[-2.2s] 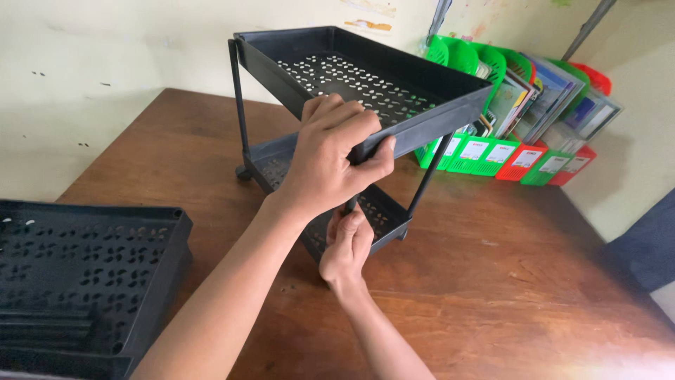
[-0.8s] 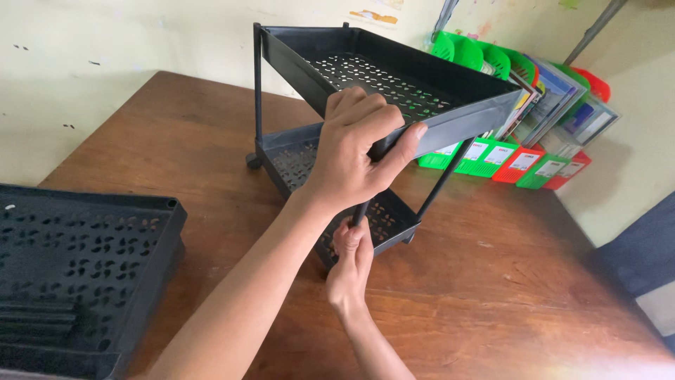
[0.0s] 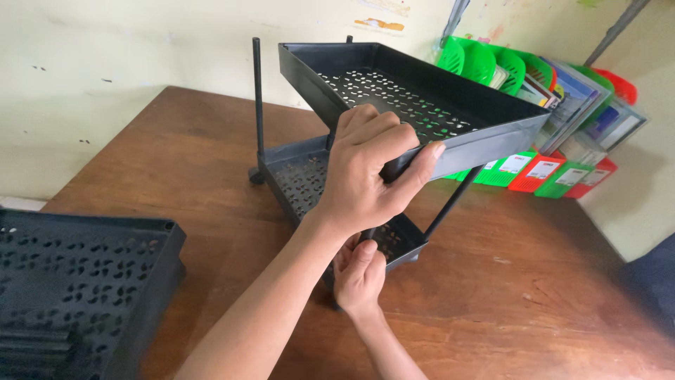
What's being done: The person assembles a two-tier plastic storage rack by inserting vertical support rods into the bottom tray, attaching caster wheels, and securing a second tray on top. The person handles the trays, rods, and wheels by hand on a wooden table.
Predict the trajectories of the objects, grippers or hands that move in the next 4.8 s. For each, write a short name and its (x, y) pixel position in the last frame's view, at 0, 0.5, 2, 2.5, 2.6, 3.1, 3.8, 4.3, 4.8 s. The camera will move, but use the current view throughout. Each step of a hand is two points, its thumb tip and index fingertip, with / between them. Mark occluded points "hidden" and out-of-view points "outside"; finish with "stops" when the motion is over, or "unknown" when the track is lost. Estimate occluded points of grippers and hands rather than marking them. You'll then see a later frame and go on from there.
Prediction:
black perforated plastic tray: (401, 103) (378, 109) (376, 89) (375, 93) (375, 89) (373, 91) (345, 84) (344, 86) (349, 89)
black wheeled rack base: (327, 201) (319, 228) (323, 219) (322, 221) (322, 215) (317, 218) (313, 226) (303, 211) (308, 215)
black support rod: (366, 234) (373, 234) (369, 224) (363, 227) (363, 224) (356, 229) (294, 217) (238, 172) (239, 173)
left hand: (437, 149)/(402, 165) (428, 161)/(416, 161) (420, 170)/(391, 171) (416, 159)/(391, 161) (417, 158)/(391, 160) (414, 164)/(388, 165) (312, 154)/(308, 128) (252, 153)/(248, 131) (248, 176)/(238, 148)
right hand: (370, 247)/(345, 267) (382, 232)/(373, 225) (369, 240)/(348, 251) (362, 247)/(346, 246) (348, 249)/(342, 250) (324, 241)/(332, 271) (410, 178)/(408, 163) (367, 209)/(356, 207) (359, 219)/(348, 221)

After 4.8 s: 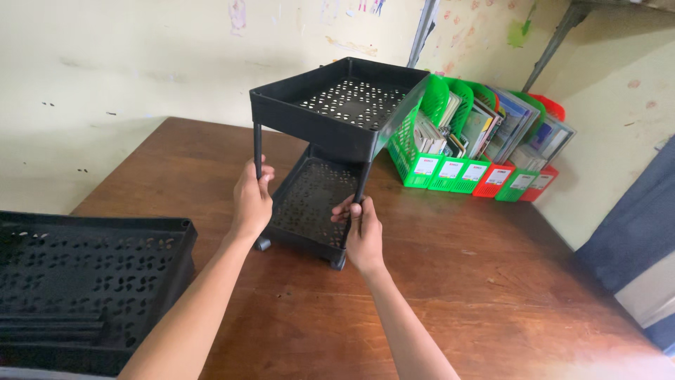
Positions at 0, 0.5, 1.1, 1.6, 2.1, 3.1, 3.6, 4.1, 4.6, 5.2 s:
black perforated plastic tray: (343, 103) (333, 108) (323, 104) (313, 99) (315, 99) (334, 105) (353, 116) (353, 110) (350, 110) (342, 107)
black wheeled rack base: (314, 203) (294, 208) (305, 204) (298, 203) (306, 205) (329, 217) (338, 222) stops
black support rod: (258, 171) (233, 164) (217, 150) (216, 154) (246, 138) (297, 146) hidden hidden hidden hidden
black support rod: hidden (382, 152) (397, 162) (399, 165) (411, 181) (399, 213) (382, 219) (368, 215) stops
left hand: (265, 174)/(258, 151) (326, 215)/(322, 189) (274, 195)/(281, 183) (237, 182)/(247, 176) (230, 160)/(240, 157) (312, 203)/(309, 192) (346, 146)/(350, 104) (379, 150)/(370, 134) (394, 157)/(385, 141) (398, 137)/(395, 120)
right hand: (355, 201)/(346, 205) (350, 210)/(345, 208) (392, 189)/(409, 179) (391, 189)/(397, 182) (397, 213)/(401, 210) (378, 248)/(385, 252) (380, 225)/(371, 212) (378, 195)/(354, 193) (378, 191)/(358, 193) (371, 189)/(349, 190)

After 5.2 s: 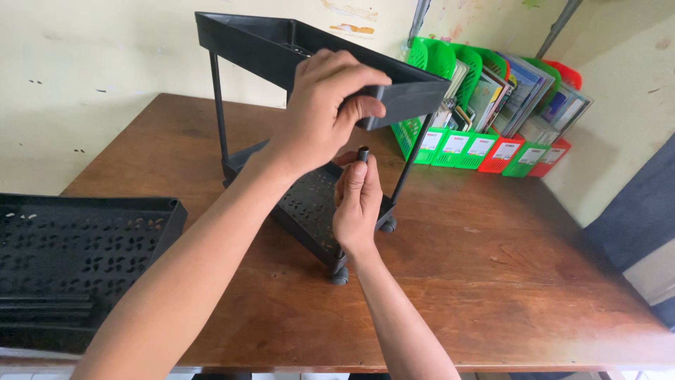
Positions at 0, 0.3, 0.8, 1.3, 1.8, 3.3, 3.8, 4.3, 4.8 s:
black perforated plastic tray: (322, 69) (309, 63) (319, 67) (316, 67) (313, 68) (314, 66) (312, 68) (300, 67) (302, 64)
black support rod: (355, 190) (347, 189) (355, 186) (354, 180) (354, 181) (354, 191) (352, 196) (343, 193) (340, 191)
left hand: (386, 102)/(383, 82) (378, 91)/(365, 73) (379, 120)/(366, 104) (382, 122)/(370, 110) (381, 124)/(369, 113) (390, 120)/(375, 122) (387, 123)/(376, 123) (382, 116)/(367, 121) (379, 108)/(360, 117)
right hand: (361, 164)/(338, 165) (350, 164)/(329, 165) (360, 161)/(340, 163) (355, 159)/(342, 165) (359, 158)/(339, 162) (361, 160)/(348, 161) (376, 154)/(358, 184) (351, 186)/(333, 199) (358, 174)/(338, 202)

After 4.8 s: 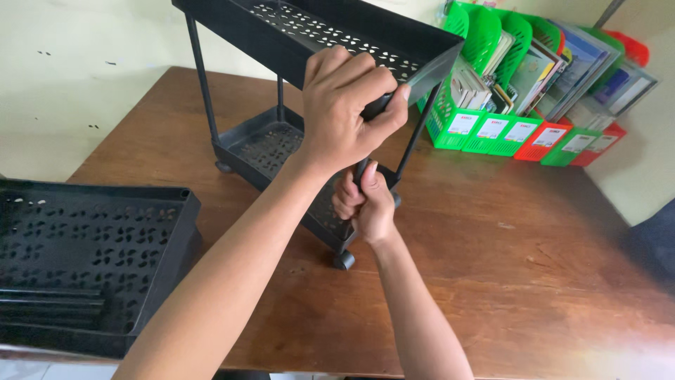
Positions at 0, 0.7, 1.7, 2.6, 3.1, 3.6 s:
black perforated plastic tray: (322, 37) (310, 33) (309, 35) (298, 32) (306, 29) (302, 27)
black support rod: (358, 182) (356, 184) (357, 174) (346, 176) (350, 178) (343, 176)
left hand: (409, 91)/(386, 100) (402, 86)/(371, 111) (385, 93)/(377, 104) (377, 85)/(369, 100) (378, 90)/(370, 104) (373, 85)/(365, 98)
right hand: (379, 164)/(355, 194) (321, 197)/(349, 219) (369, 138)/(343, 146) (350, 165)/(335, 176) (367, 159)/(355, 192) (326, 180)/(326, 195)

